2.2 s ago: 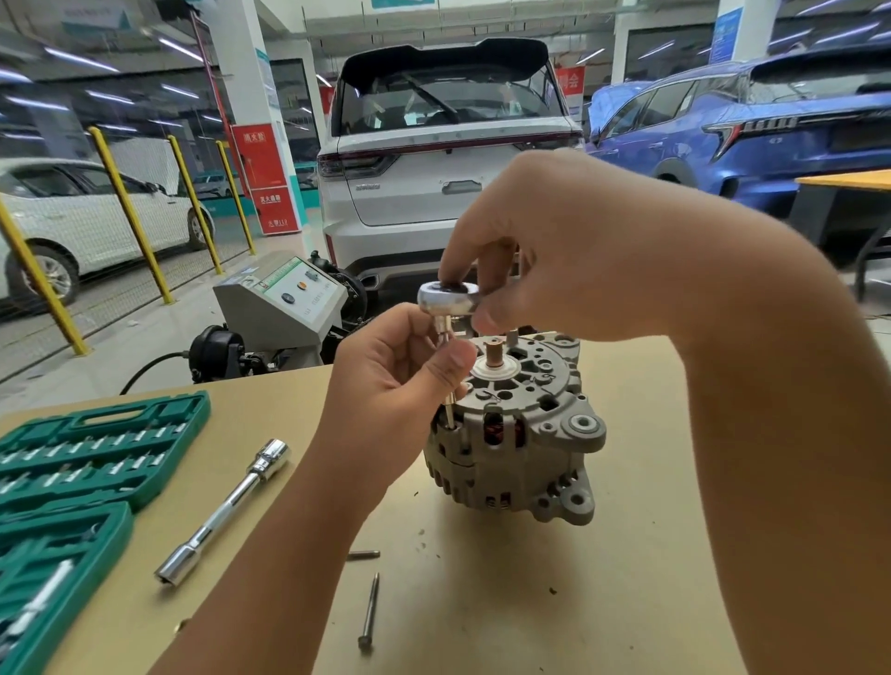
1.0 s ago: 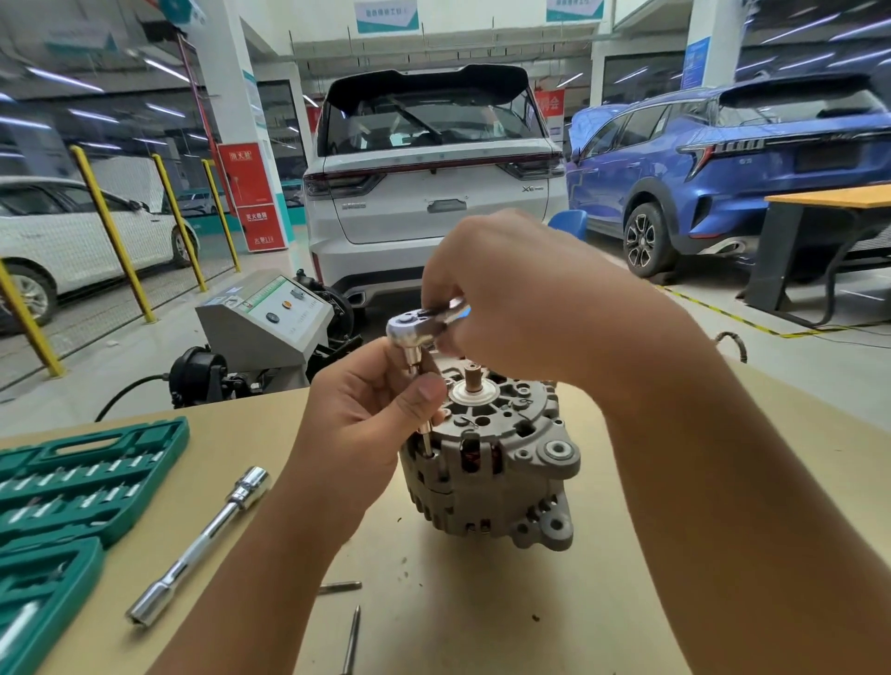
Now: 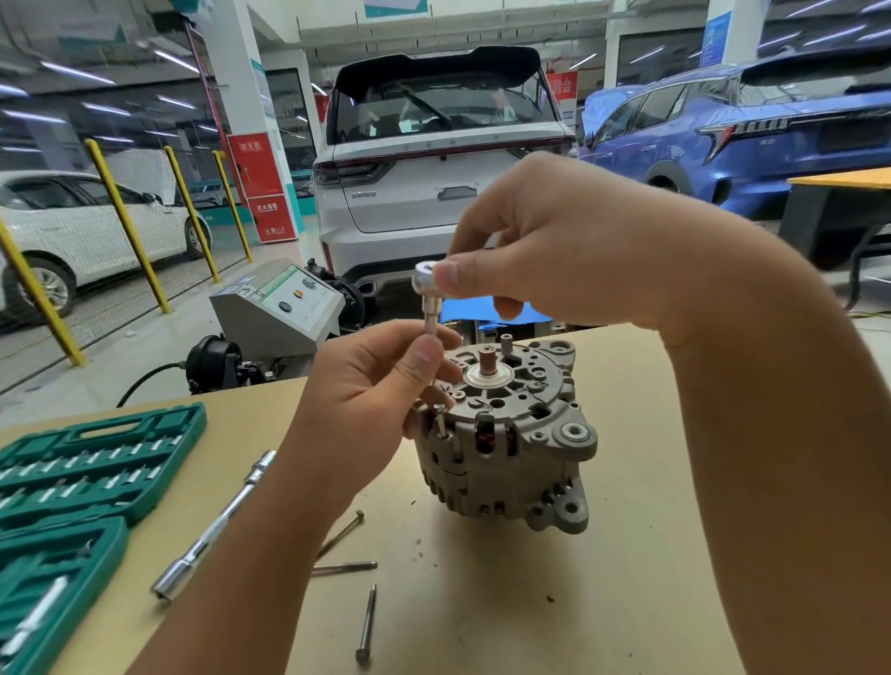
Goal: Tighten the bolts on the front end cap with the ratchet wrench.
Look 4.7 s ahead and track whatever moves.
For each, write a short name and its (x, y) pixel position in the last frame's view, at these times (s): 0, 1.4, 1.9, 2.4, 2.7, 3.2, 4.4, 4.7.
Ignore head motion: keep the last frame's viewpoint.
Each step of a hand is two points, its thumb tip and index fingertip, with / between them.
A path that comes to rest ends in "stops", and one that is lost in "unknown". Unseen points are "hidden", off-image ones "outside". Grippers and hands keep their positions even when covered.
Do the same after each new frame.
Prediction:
chrome ratchet wrench with socket extension: (430, 284) (429, 310) (428, 312) (426, 310) (434, 313) (427, 311) (428, 311) (436, 311)
left hand: (430, 339)/(461, 340) (463, 356)/(453, 354) (456, 355)/(456, 328) (466, 351)/(462, 325) (475, 353)/(468, 324) (472, 369)/(465, 333) (451, 350)/(461, 335) (460, 345)/(463, 355)
right hand: (419, 265)/(455, 293) (466, 317)/(458, 313) (472, 304)/(436, 291) (475, 298)/(416, 283) (472, 315)/(418, 290) (461, 321)/(435, 308) (465, 299)/(412, 304) (460, 324)/(446, 307)

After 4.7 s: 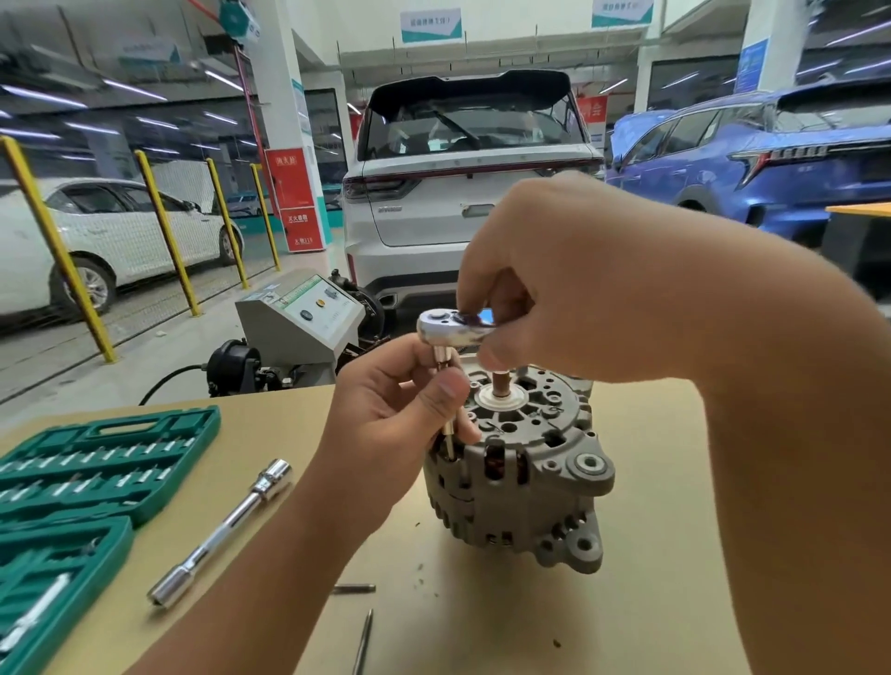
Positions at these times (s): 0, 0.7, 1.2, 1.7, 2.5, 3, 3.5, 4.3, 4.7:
chrome ratchet wrench with socket extension: (448, 328) (446, 330) (437, 332) (436, 329) (432, 329) (439, 329) (414, 338) (442, 319) (447, 322)
left hand: (471, 365)/(473, 376) (471, 380)/(467, 373) (467, 381)/(465, 365) (464, 393)/(451, 364) (477, 393)/(457, 383) (466, 376)/(466, 369) (440, 376)/(446, 368) (460, 433)/(460, 387) (446, 391)/(463, 392)
right hand: (472, 344)/(459, 325) (471, 332)/(453, 324) (471, 333)/(426, 321) (462, 334)/(430, 325) (464, 318)/(453, 322) (469, 336)/(449, 324) (445, 337)/(433, 331) (480, 319)/(474, 308) (481, 335)/(458, 313)

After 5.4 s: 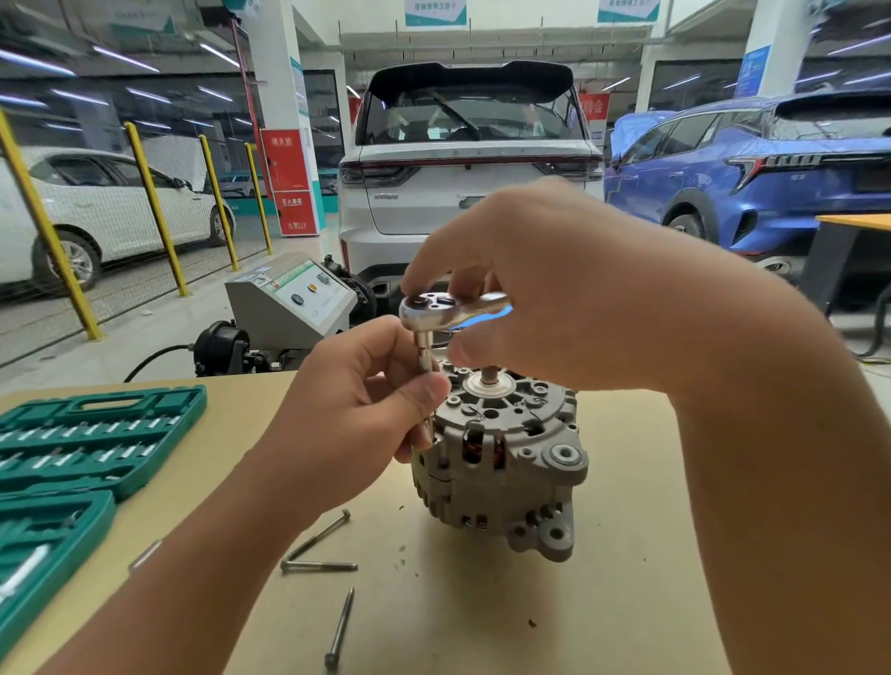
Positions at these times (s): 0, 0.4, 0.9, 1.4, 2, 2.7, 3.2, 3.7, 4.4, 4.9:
left hand: (441, 381)/(427, 383) (452, 382)/(424, 382) (451, 376)/(425, 384) (448, 373)/(429, 387) (453, 362)/(443, 378) (460, 368)/(437, 379) (454, 366)/(445, 371) (437, 361)/(444, 365) (449, 375)/(437, 370) (444, 374)/(442, 370)
right hand: (450, 325)/(396, 303) (490, 296)/(434, 277) (478, 299)/(442, 295) (443, 323)/(441, 315) (453, 322)/(426, 300) (457, 321)/(459, 325) (449, 304)/(457, 308) (464, 300)/(431, 300) (465, 304)/(437, 306) (472, 292)/(429, 306)

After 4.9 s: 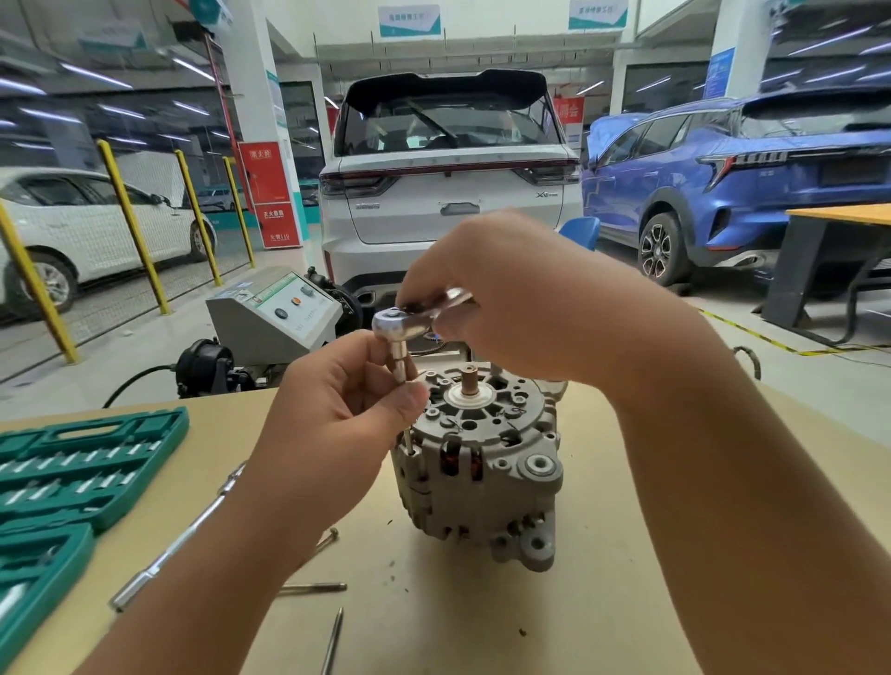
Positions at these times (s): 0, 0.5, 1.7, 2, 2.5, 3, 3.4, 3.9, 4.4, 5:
left hand: (423, 388)/(420, 385) (437, 386)/(415, 391) (432, 375)/(412, 395) (426, 388)/(415, 389) (420, 369)/(424, 375) (431, 368)/(417, 373) (420, 371)/(416, 370) (422, 373)/(416, 373) (427, 364)/(422, 368) (426, 369)/(423, 366)
right hand: (445, 306)/(403, 322) (422, 333)/(397, 315) (439, 320)/(415, 320) (434, 310)/(403, 315) (437, 318)/(411, 326) (434, 326)/(426, 332) (420, 330)/(415, 326) (436, 323)/(397, 318) (442, 312)/(404, 317) (447, 336)/(422, 333)

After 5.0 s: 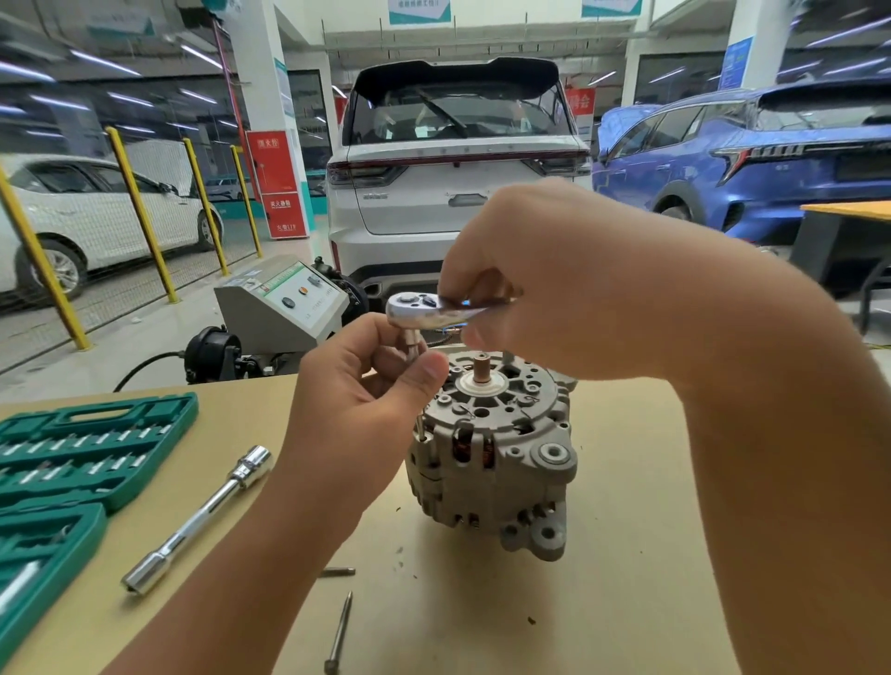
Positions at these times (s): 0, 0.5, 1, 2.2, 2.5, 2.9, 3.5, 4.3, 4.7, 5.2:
chrome ratchet wrench with socket extension: (418, 312) (410, 308) (412, 306) (434, 250) (440, 253) (425, 276) (417, 314) (405, 322) (405, 311) (397, 309)
left hand: (440, 354)/(437, 351) (440, 355)/(437, 352) (437, 355)/(438, 350) (445, 397)/(448, 388) (439, 405)/(444, 401) (425, 412)/(450, 414) (446, 418)/(438, 399) (438, 358)/(443, 348) (424, 353)/(421, 355) (433, 349)/(434, 339)
right hand: (462, 321)/(437, 317) (469, 297)/(422, 301) (434, 321)/(435, 308) (446, 272)/(464, 275) (450, 276)/(467, 272) (440, 295)/(454, 294) (432, 325)/(437, 326) (448, 309)/(405, 307) (450, 294)/(417, 288) (435, 308)/(433, 298)

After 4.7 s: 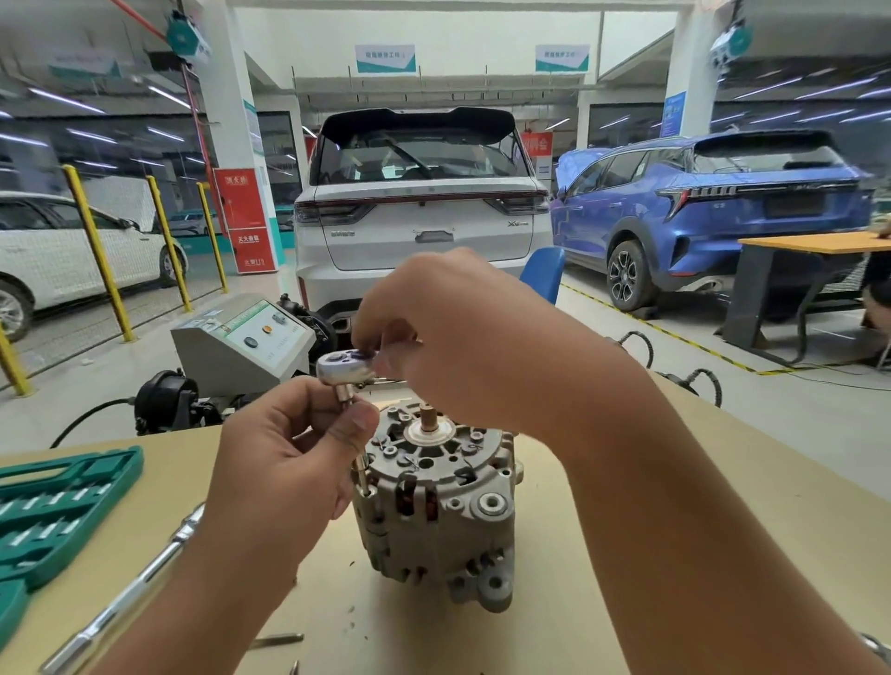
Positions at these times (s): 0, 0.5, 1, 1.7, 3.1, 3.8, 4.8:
chrome ratchet wrench with socket extension: (345, 369) (337, 368) (355, 369) (355, 370) (377, 370) (380, 368) (353, 370)
left hand: (366, 410)/(363, 411) (374, 405)/(376, 394) (383, 406)/(371, 405) (375, 421)/(378, 398) (397, 415)/(401, 443) (383, 420)/(399, 434) (376, 419)/(383, 443)
right hand: (388, 353)/(357, 347) (374, 366)/(372, 357) (392, 368)/(366, 353) (391, 380)/(353, 353) (369, 348)/(393, 373) (395, 334)/(403, 357) (407, 349)/(357, 348)

